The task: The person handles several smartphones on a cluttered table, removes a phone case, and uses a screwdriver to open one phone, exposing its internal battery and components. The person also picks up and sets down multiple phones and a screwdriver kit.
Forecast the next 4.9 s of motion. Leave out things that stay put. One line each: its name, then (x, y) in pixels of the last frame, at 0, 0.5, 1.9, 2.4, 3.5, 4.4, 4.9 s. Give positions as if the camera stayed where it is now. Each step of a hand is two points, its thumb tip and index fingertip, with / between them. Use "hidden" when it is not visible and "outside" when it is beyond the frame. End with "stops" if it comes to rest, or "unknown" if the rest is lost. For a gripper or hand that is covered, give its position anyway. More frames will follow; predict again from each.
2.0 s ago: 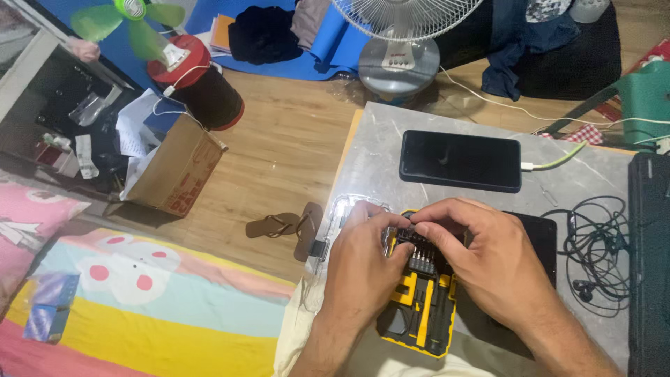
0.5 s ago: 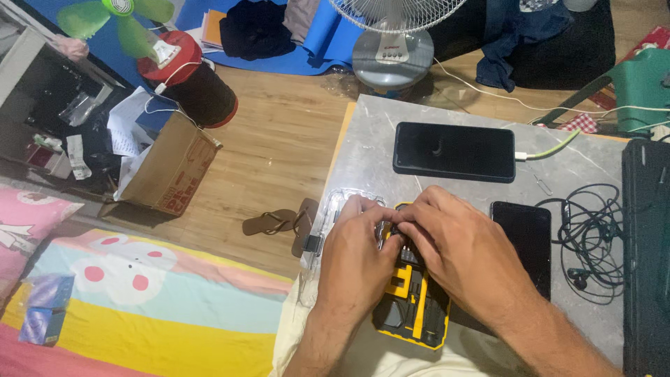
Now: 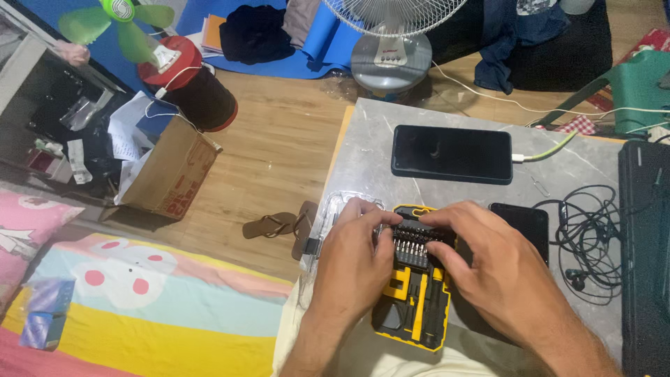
yellow and black screwdriver kit: (415, 279) (416, 280) (422, 281) (435, 280) (441, 281) stops
small black smartphone: (526, 241) (526, 241) (526, 241) (526, 241) (531, 264) (526, 244) (528, 236)
tangled black earphones: (587, 243) (587, 243) (587, 243) (587, 243) (587, 243) (582, 243) (611, 239)
left hand: (387, 230)/(395, 221) (398, 227)/(396, 224) (398, 234)/(395, 228) (412, 243)/(414, 220) (555, 292)/(528, 218) (556, 274)/(511, 180) (560, 257)/(508, 178)
right hand: (433, 249)/(430, 219) (440, 249)/(438, 227) (440, 248)/(439, 231) (445, 247)/(444, 216) (610, 309)/(605, 272) (646, 226)/(644, 201) outside/(658, 202)

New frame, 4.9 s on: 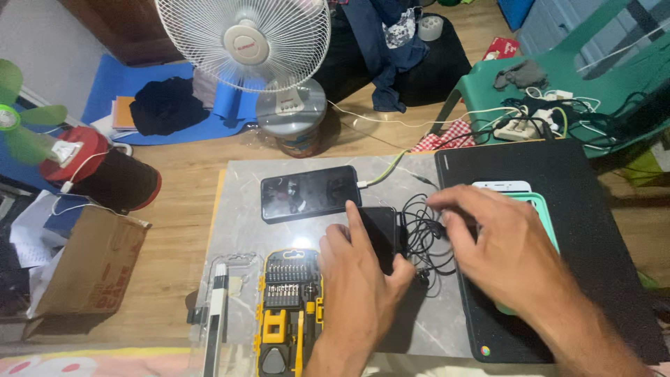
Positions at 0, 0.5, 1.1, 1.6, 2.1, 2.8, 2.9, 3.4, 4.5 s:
small black smartphone: (381, 246) (372, 231) (374, 249) (372, 264) (382, 266) (390, 261) (390, 262) (399, 257) (403, 260)
tangled black earphones: (425, 236) (423, 245) (426, 246) (424, 246) (427, 248) (430, 248) (432, 248) (436, 245) (426, 227)
left hand: (399, 260)/(341, 203) (399, 250)/(333, 191) (397, 271)/(345, 203) (392, 288)/(342, 217) (398, 292)/(349, 219) (403, 290)/(354, 215) (405, 289)/(355, 215) (425, 274)/(362, 210) (429, 278)/(371, 218)
right hand: (447, 215)/(436, 200) (420, 230)/(417, 198) (434, 205)/(428, 198) (425, 208)/(420, 193) (427, 225)/(422, 215) (433, 232)/(428, 221) (432, 229)/(425, 219) (440, 224)/(436, 211) (432, 228)/(432, 189)

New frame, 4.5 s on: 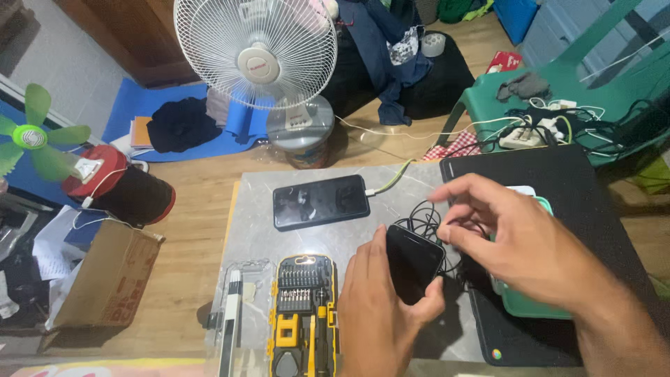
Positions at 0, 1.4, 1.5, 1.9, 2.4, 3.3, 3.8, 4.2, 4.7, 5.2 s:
small black smartphone: (412, 267) (391, 261) (391, 261) (398, 272) (398, 272) (398, 272) hidden hidden hidden hidden
tangled black earphones: (433, 236) (437, 254) stops
mint green phone case: (527, 293) (527, 293) (527, 293) (527, 293) (538, 253) (435, 281) (402, 278) (401, 276) stops
left hand: (438, 284)/(380, 227) (418, 267)/(354, 219) (414, 266)/(352, 216) (420, 282)/(380, 225) (429, 294)/(392, 231) (403, 276)/(387, 241) (377, 272)/(363, 238) (373, 270)/(358, 233) (369, 269)/(362, 231) (374, 262)/(361, 222)
right hand: (439, 236)/(438, 199) (434, 325)/(432, 301) (441, 322)/(439, 295) (493, 292)/(529, 239) (507, 291)/(544, 235) (426, 328)/(460, 249) (474, 290)/(535, 221) (478, 291)/(527, 218) (483, 289)/(529, 218) (476, 270)/(525, 199)

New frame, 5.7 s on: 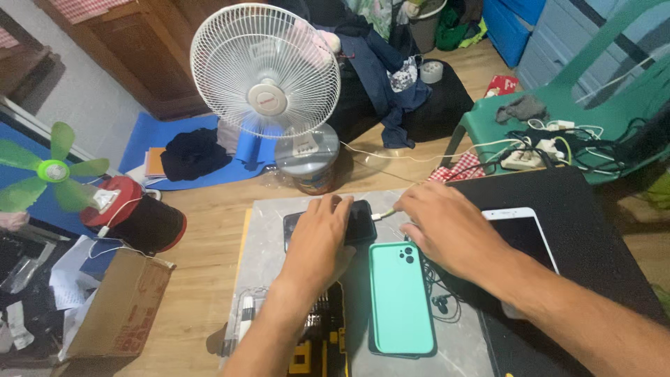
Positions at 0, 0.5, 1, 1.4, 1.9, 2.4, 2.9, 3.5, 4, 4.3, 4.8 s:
green and white charging cable: (390, 213) (382, 219) (378, 213) (378, 211) (379, 209) (390, 208) (387, 184) (389, 201) (382, 203) stops
left hand: (347, 253)/(348, 198) (358, 223)/(356, 204) (363, 245)/(352, 202) (356, 247)/(346, 204) (354, 248)/(345, 204) (356, 239)/(344, 195) stops
right hand: (403, 231)/(400, 209) (385, 223)/(388, 214) (378, 220)/(381, 208) (377, 219)/(380, 207) (379, 215)/(382, 203) (388, 214)/(383, 203) (389, 191)/(387, 178) (388, 204)/(386, 195) (385, 207)/(382, 201) stops

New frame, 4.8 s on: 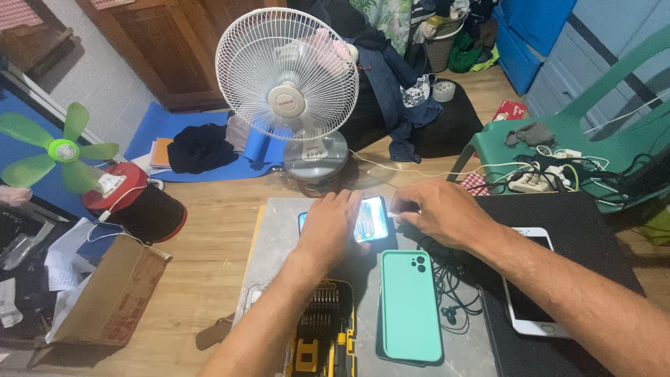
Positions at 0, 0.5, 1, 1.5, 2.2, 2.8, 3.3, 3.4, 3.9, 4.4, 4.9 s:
large dark smartphone: (343, 222) (344, 224) (349, 224) (349, 224) (351, 226) (348, 228) (349, 228) (349, 228) (351, 229) (350, 226) (355, 229)
green and white charging cable: (395, 215) (393, 215) (393, 217) (393, 217) (395, 219) (397, 219) (396, 219) (396, 219) (398, 219) (420, 212) (420, 212)
left hand: (363, 247)/(355, 207) (363, 249)/(356, 206) (365, 251)/(359, 203) (365, 251)/(359, 202) (368, 252)/(362, 209) (370, 253)/(360, 207) (370, 252)/(358, 206) (368, 253)/(359, 207) (368, 250)/(358, 209) (369, 249)/(362, 195) (455, 323)/(437, 247)
right hand: (397, 219)/(396, 212) (397, 220)/(396, 211) (399, 222)/(396, 212) (398, 222)/(393, 214) (397, 220)/(395, 205) (397, 222)/(393, 202) (396, 223)/(394, 201) (397, 223)/(396, 202) (399, 225)/(396, 204) (482, 307)/(500, 258) (488, 307)/(554, 239)

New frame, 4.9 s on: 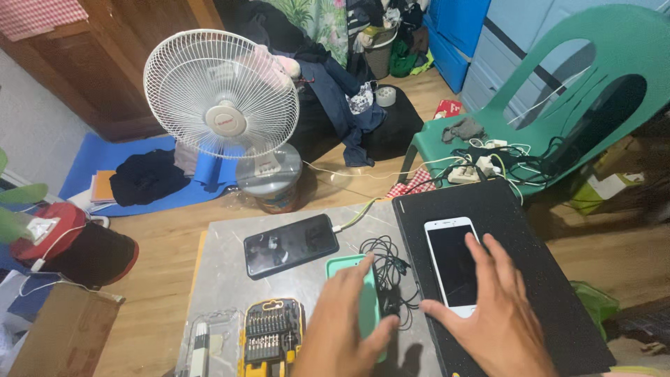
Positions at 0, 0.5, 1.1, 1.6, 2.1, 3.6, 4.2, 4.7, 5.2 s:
white smartphone: (456, 266) (459, 273) (464, 274) (470, 273) (487, 269) (321, 276) (332, 299) (330, 301) (326, 303)
left hand: (392, 325)/(369, 253) (432, 334)/(409, 274) (432, 332)/(438, 283) (432, 337)/(438, 283) (441, 313)/(435, 277) (301, 286)/(317, 284) (309, 307)/(326, 295) (307, 314)/(323, 303) (302, 320)/(316, 307)
right hand: (426, 303)/(475, 230) (438, 318)/(473, 236) (446, 318)/(480, 238) (454, 312)/(492, 240) (468, 310)/(510, 236) (393, 342)/(417, 275) (381, 329)/(382, 311) (373, 334)/(380, 308) (371, 333)/(377, 306)

